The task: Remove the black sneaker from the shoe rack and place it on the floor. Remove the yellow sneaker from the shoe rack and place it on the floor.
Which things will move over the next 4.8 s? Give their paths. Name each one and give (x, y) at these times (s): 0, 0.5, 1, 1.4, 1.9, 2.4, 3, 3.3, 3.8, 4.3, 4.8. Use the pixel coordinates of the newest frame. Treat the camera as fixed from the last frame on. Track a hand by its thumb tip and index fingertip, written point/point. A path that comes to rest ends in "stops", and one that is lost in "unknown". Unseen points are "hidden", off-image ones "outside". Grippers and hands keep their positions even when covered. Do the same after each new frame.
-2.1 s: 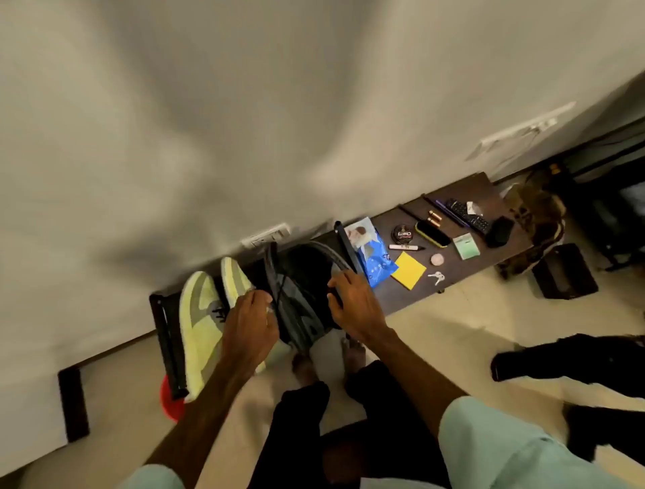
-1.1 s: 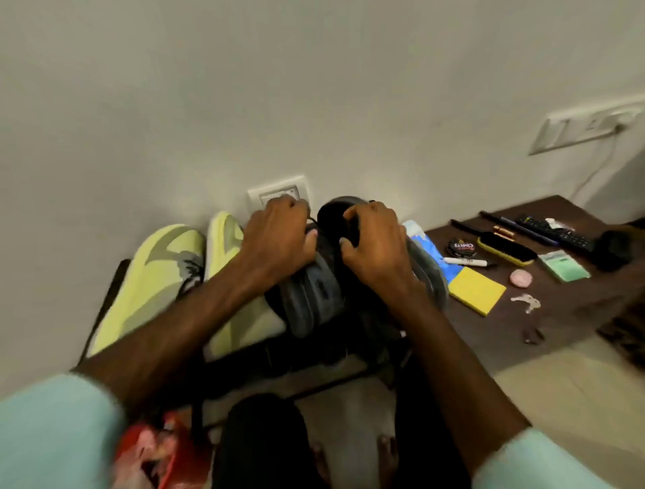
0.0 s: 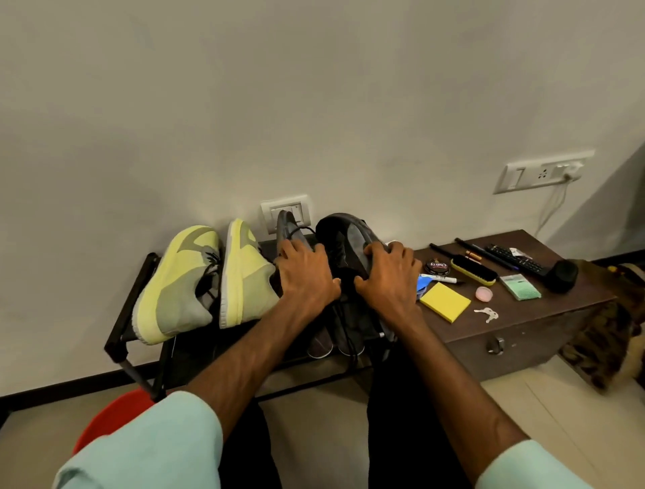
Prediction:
black sneaker: (294, 240) (289, 252) (302, 246) (362, 213) (585, 391) (477, 453) (455, 432) (443, 438) (443, 431) (467, 439) hidden
black sneaker: (358, 257) (354, 255) (368, 261) (435, 227) outside (533, 477) (493, 455) (483, 463) (485, 459) (511, 476) hidden
left hand: (338, 281)/(312, 252) (313, 280)/(307, 265) (329, 292)/(315, 267) (396, 253)/(348, 231) (630, 397)/(530, 366) (521, 475)/(481, 437) (477, 475)/(458, 445) (453, 480)/(440, 454) (462, 466)/(448, 450) (463, 336)/(449, 328) (273, 272)/(269, 261)
right hand: (357, 281)/(372, 255) (356, 280)/(359, 249) (387, 291)/(382, 270) (410, 267)/(436, 256) (633, 418)/outside outside/(543, 482) outside outside outside (457, 344)/(453, 334) (292, 300)/(292, 275)

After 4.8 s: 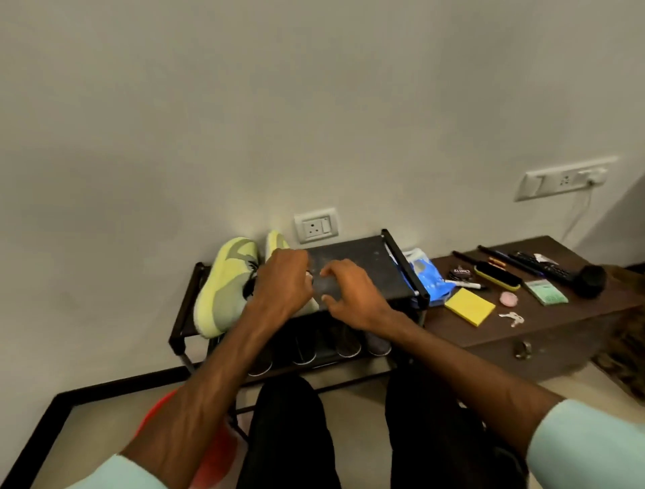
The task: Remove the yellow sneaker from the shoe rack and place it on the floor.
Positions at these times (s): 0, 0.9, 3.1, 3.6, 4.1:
yellow and grey sneaker: (226, 287) (221, 277) outside outside outside
yellow and grey sneaker: (280, 257) (270, 276) outside stops
left hand: (310, 275)/(305, 267) (217, 314)/(207, 297) outside outside outside
right hand: (325, 300)/(325, 278) (268, 298)/(278, 298) outside outside outside

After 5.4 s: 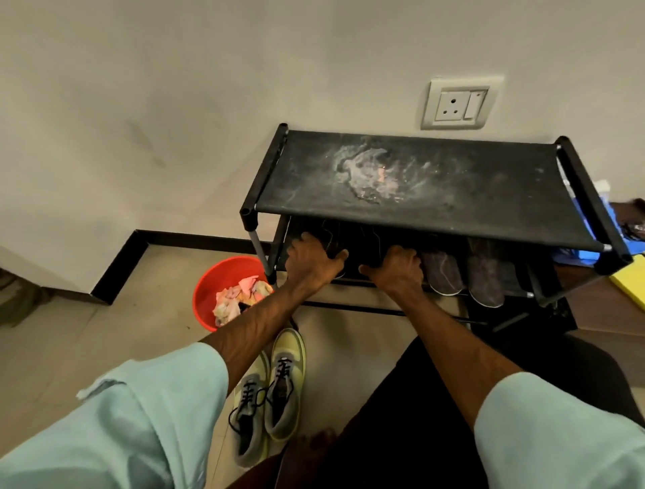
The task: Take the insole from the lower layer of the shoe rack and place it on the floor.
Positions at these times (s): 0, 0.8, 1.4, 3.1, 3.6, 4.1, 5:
black insole: (324, 240) (334, 255) (261, 342) (323, 356) stops
black insole: (373, 247) (366, 259) (326, 355) (354, 353) (357, 348) stops
left hand: (348, 252)/(306, 239) (334, 264)/(329, 261) (244, 360)/(251, 349) (315, 374)/(309, 373) (326, 347)/(325, 350) (340, 292)/(350, 292) (456, 263)/(433, 254)
right hand: (360, 267)/(393, 257) (372, 275)/(377, 270) (349, 386)/(344, 379) (354, 369)/(366, 370) (344, 343)/(350, 342) (355, 282)/(354, 281) (469, 275)/(490, 267)

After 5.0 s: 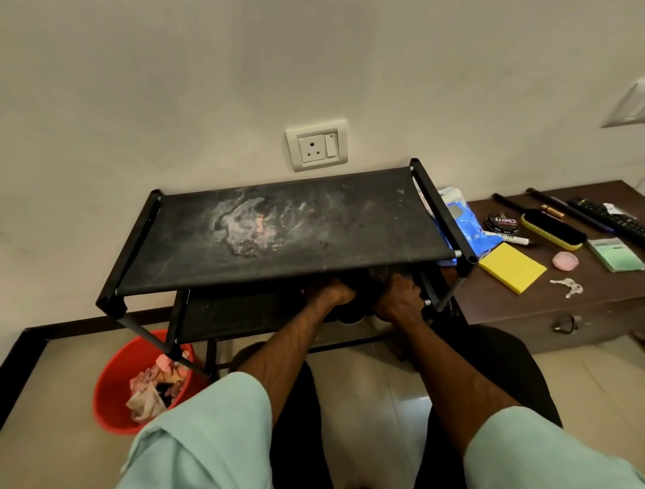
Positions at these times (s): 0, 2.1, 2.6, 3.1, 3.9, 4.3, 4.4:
grey-brown insole: (349, 302) hidden hidden (337, 380) stops
grey-brown insole: (388, 292) hidden hidden (371, 381) stops

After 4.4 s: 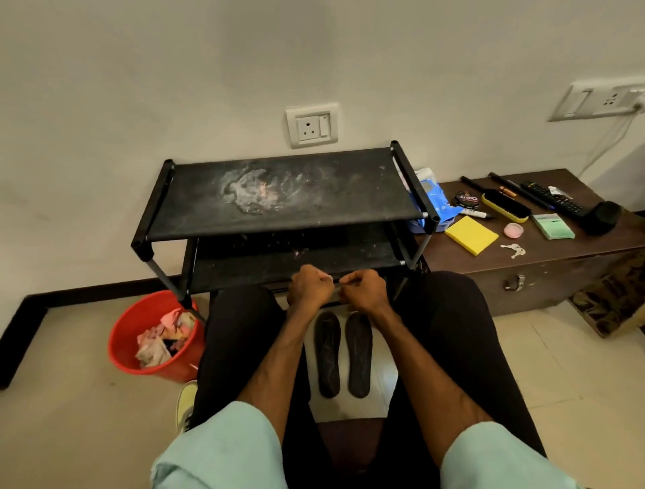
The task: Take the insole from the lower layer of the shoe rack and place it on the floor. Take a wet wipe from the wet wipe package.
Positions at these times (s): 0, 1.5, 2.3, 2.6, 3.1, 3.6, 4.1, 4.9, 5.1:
left hand: (328, 279)/(333, 280) (418, 173)/(422, 173) (428, 180)/(425, 169) (433, 180)/(429, 169) (435, 177)/(428, 166) stops
right hand: (344, 294)/(338, 290) (433, 190)/(432, 193) (432, 199)/(437, 192) (431, 196)/(436, 196) (447, 181)/(448, 193) (453, 178)/(446, 188) (460, 174)/(447, 177) (456, 178)/(452, 177) (450, 168)/(454, 159)

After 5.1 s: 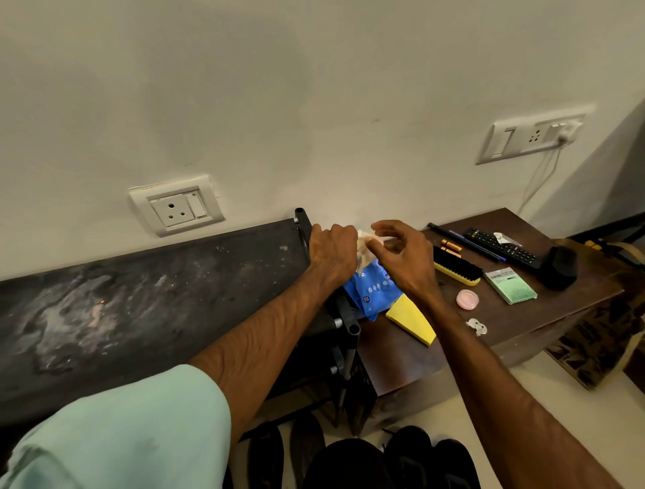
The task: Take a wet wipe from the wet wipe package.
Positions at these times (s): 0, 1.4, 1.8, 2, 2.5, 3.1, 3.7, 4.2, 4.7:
white wet wipe: (366, 248) (381, 244) (387, 239) (386, 240) (387, 238) (404, 234) (416, 249) (395, 239) (297, 235)
left hand: (358, 248)/(346, 236) (354, 260)/(352, 239) (365, 252)/(359, 237) (375, 251)/(365, 239) (362, 251)/(354, 234) (366, 266)/(364, 248) (364, 255)/(368, 239) (368, 227)/(366, 229) (265, 222)/(267, 212)
right hand: (370, 241)/(374, 228) (397, 219)/(395, 227) (390, 243)/(387, 252) (383, 248)/(376, 260) (399, 230)/(389, 240) (420, 227)/(413, 230) (434, 234)/(432, 237) (416, 216)/(407, 219) (317, 212)/(332, 187)

